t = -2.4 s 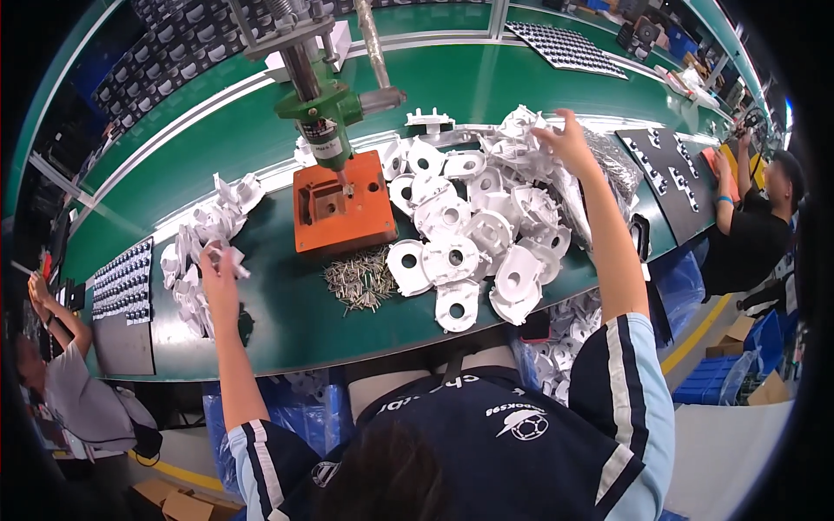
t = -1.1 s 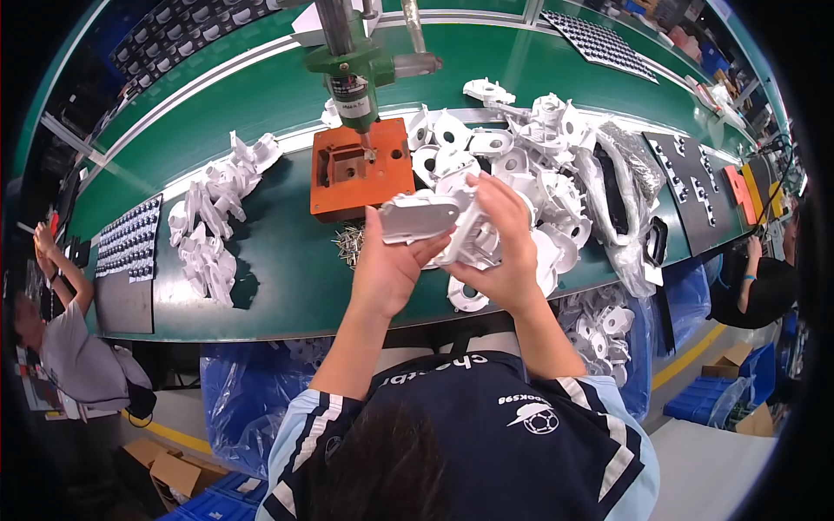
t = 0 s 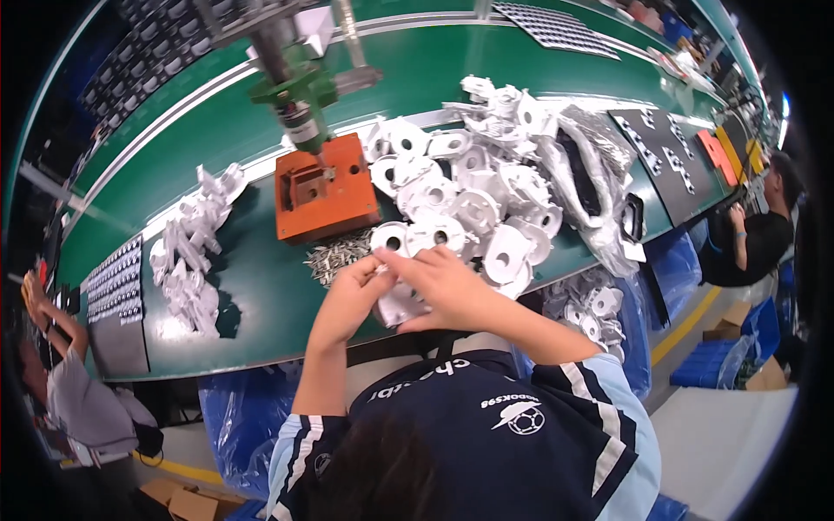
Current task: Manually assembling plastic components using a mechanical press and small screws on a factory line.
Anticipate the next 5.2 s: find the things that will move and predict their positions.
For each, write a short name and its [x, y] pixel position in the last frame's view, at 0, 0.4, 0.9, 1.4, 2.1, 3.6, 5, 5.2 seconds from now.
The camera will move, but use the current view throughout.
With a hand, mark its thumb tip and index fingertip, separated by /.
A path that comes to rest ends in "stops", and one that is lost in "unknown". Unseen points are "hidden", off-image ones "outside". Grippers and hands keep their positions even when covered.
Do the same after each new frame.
white plastic housing with tube socket: [395, 302] [308, 191] [317, 173] stops
white plastic cover plate: [412, 306] [317, 199] [332, 180] [334, 183] [341, 186] [343, 181] stops
small black round insert: hidden hidden hidden hidden [330, 174] [313, 179] stops
left hand: [391, 267]/[399, 265] [302, 222]/[300, 205] [302, 199]/[299, 191] [301, 204]/[297, 199] [339, 215]/[313, 195] [305, 207]/[305, 195] stops
right hand: [407, 327]/[383, 248] [578, 178]/[579, 169] [587, 189]/[589, 189] [447, 157]/[447, 154] [337, 168]/[338, 167] [351, 195]/[342, 194] [372, 138]/[351, 133] outside

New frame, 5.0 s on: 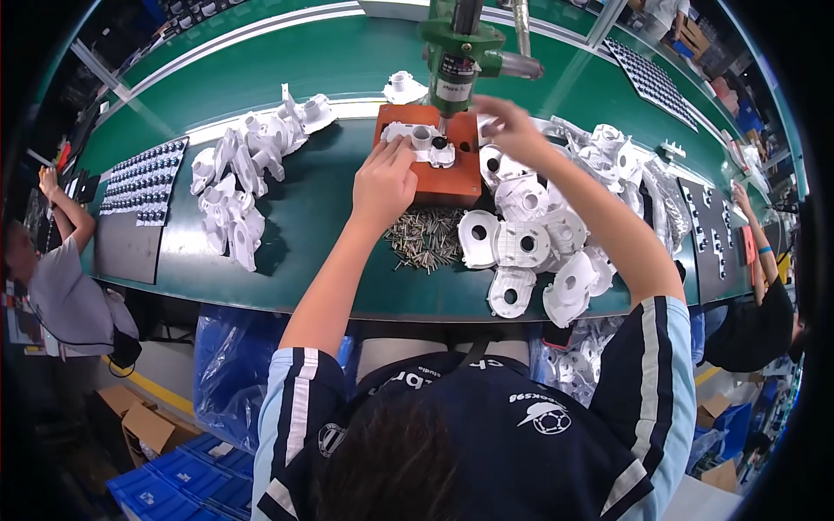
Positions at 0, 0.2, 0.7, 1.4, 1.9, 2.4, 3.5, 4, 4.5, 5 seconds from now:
white plastic housing with tube socket: [417, 139] [416, 139] [416, 148] [382, 155] [389, 140] [405, 88] [426, 26] stops
white plastic cover plate: [439, 156] [438, 157] [437, 168] [399, 169] [406, 148] [415, 96] [427, 30] stops
metal press lever with red knob: [521, 26] [519, 17] [562, 126] [504, 5] [523, 3] stops
white plastic housing with tube socket: hidden hidden hidden hidden hidden hidden [244, 218] [401, 215] [455, 247] [444, 254]
white plastic cover plate: hidden hidden hidden hidden hidden hidden [641, 167] [492, 201] [465, 259] [456, 261]
left hand: [405, 166]/[408, 154] [403, 167]/[405, 155] [404, 175]/[404, 164] [363, 72]/[364, 74] [414, 148]/[411, 117] [369, 73]/[372, 58] [245, 229]/[232, 210] [368, 204]/[369, 188] [440, 200]/[453, 195] [404, 206]/[426, 208]
right hand: [490, 123]/[470, 111] outside [606, 311]/[630, 271] outside [646, 177]/[635, 171] [652, 225]/[650, 220] [635, 165]/[646, 160] [530, 208]/[523, 203] [451, 277]/[455, 233] [452, 282]/[469, 212]

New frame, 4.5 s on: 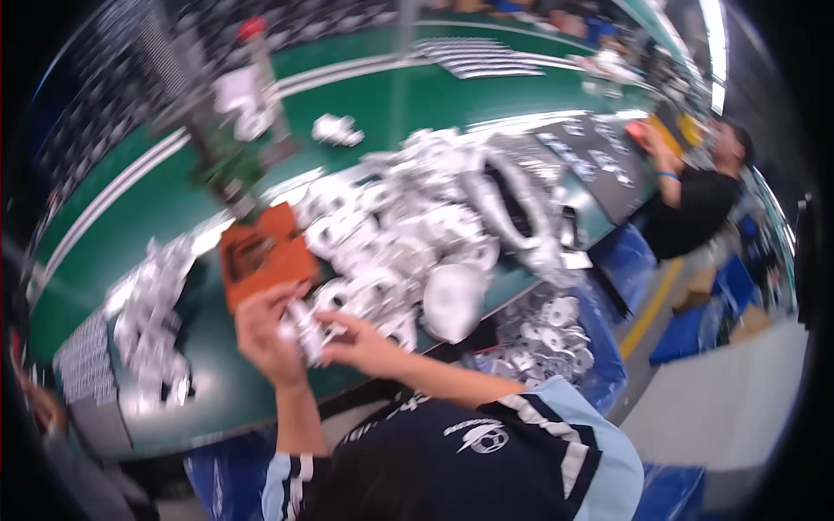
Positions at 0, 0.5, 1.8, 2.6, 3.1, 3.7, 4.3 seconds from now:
white plastic housing with tube socket: [298, 331] [294, 340] [332, 306] [330, 308] [252, 267] [245, 252] [247, 252]
white plastic cover plate: [313, 336] [308, 340] [347, 302] [343, 299] [261, 271] [265, 256] [268, 255]
left hand: [249, 309]/[270, 293] [238, 322]/[260, 312] [341, 329]/[323, 315] [328, 325]/[319, 311] [251, 287]/[243, 284] [258, 272]/[250, 270] [289, 281]/[256, 265]
right hand: [317, 353]/[306, 315] [313, 359]/[303, 293] [358, 302]/[342, 284] [343, 303]/[336, 275] [440, 233]/[441, 226] [433, 216]/[438, 209] [515, 194]/[517, 182]

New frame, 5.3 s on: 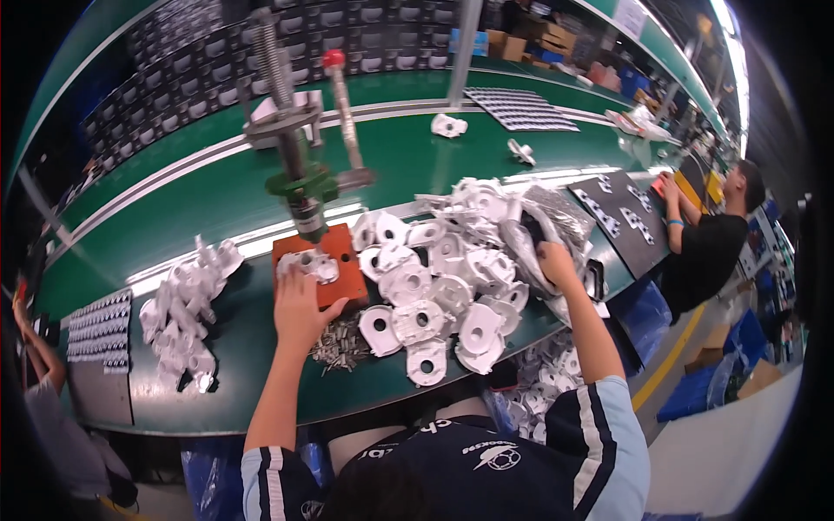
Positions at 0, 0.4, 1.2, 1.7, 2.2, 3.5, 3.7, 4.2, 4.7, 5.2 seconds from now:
white plastic housing with tube socket: [306, 264] [307, 268] [291, 272] stops
white plastic cover plate: [325, 270] [323, 273] [311, 277] stops
small black round insert: hidden hidden [403, 226] [316, 267] [309, 269] stops
left hand: [340, 300]/[309, 278] [327, 303]/[302, 279] [338, 298]/[307, 279] [341, 297]/[306, 276] [301, 290]/[305, 276] stops
right hand: [539, 254]/[537, 250] [537, 253]/[532, 245] [416, 230]/[415, 223] [329, 273]/[327, 267] [344, 342]/[340, 338] [341, 334]/[336, 329] [344, 333]/[339, 328] [346, 332]/[341, 324] [330, 251]/[333, 253] [318, 259]/[320, 248]

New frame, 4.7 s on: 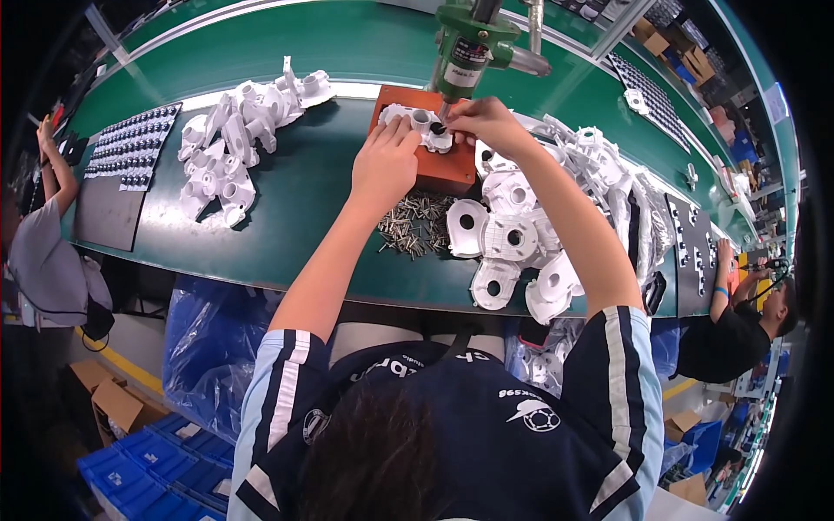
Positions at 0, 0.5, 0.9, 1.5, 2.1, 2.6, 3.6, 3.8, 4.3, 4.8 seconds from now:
metal press lever with red knob: [536, 25] [536, 25] [536, 25] [536, 135] [538, 28] stops
white plastic housing with tube socket: [418, 121] [418, 122] [414, 124] [404, 129] [395, 119] [423, 62] stops
white plastic cover plate: [438, 141] [438, 141] [435, 142] [425, 148] [396, 133] [423, 72] stops
white plastic housing with tube socket: hidden hidden hidden hidden hidden hidden [393, 239] [396, 242] [407, 245] [472, 205]
white plastic cover plate: hidden hidden hidden hidden hidden [537, 151] [428, 238] [424, 245] [435, 243] [486, 222]
left hand: [407, 149]/[411, 135] [405, 150]/[408, 137] [406, 151]/[405, 138] [438, 175]/[414, 139] [404, 125]/[390, 95] [330, 88]/[310, 64] [411, 212]/[420, 200] [406, 204]/[420, 208] [415, 212]/[427, 216] [466, 253]/[443, 213]
right hand: [449, 123]/[451, 126] [434, 124]/[438, 115] [486, 88]/[491, 75] [568, 223]/[589, 211] [551, 47]/[534, 40] [542, 167]/[544, 153] [406, 271]/[409, 209] [409, 278]/[419, 201] [414, 277]/[439, 197] [497, 252]/[523, 170]

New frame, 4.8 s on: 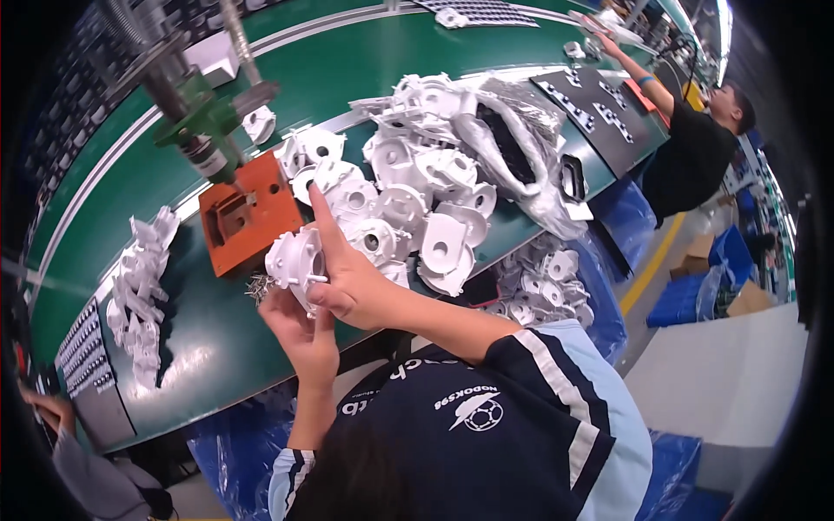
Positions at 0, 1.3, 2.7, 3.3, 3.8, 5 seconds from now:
white plastic housing with tube socket: [287, 260] [239, 203] stops
white plastic cover plate: [309, 264] [261, 203] [263, 207] [262, 209] [263, 209] [254, 212]
small black round insert: hidden [304, 160] [254, 198] stops
left hand: [310, 301]/[280, 277] [244, 223]/[236, 217] [274, 237]/[240, 220] [262, 229]/[238, 245] [272, 237]/[237, 221] [256, 239]/[227, 210]
right hand: [311, 296]/[321, 189] [314, 152]/[316, 150] [294, 275]/[295, 269] [299, 277]/[296, 272] [293, 273]/[286, 268] [274, 223]/[278, 222]

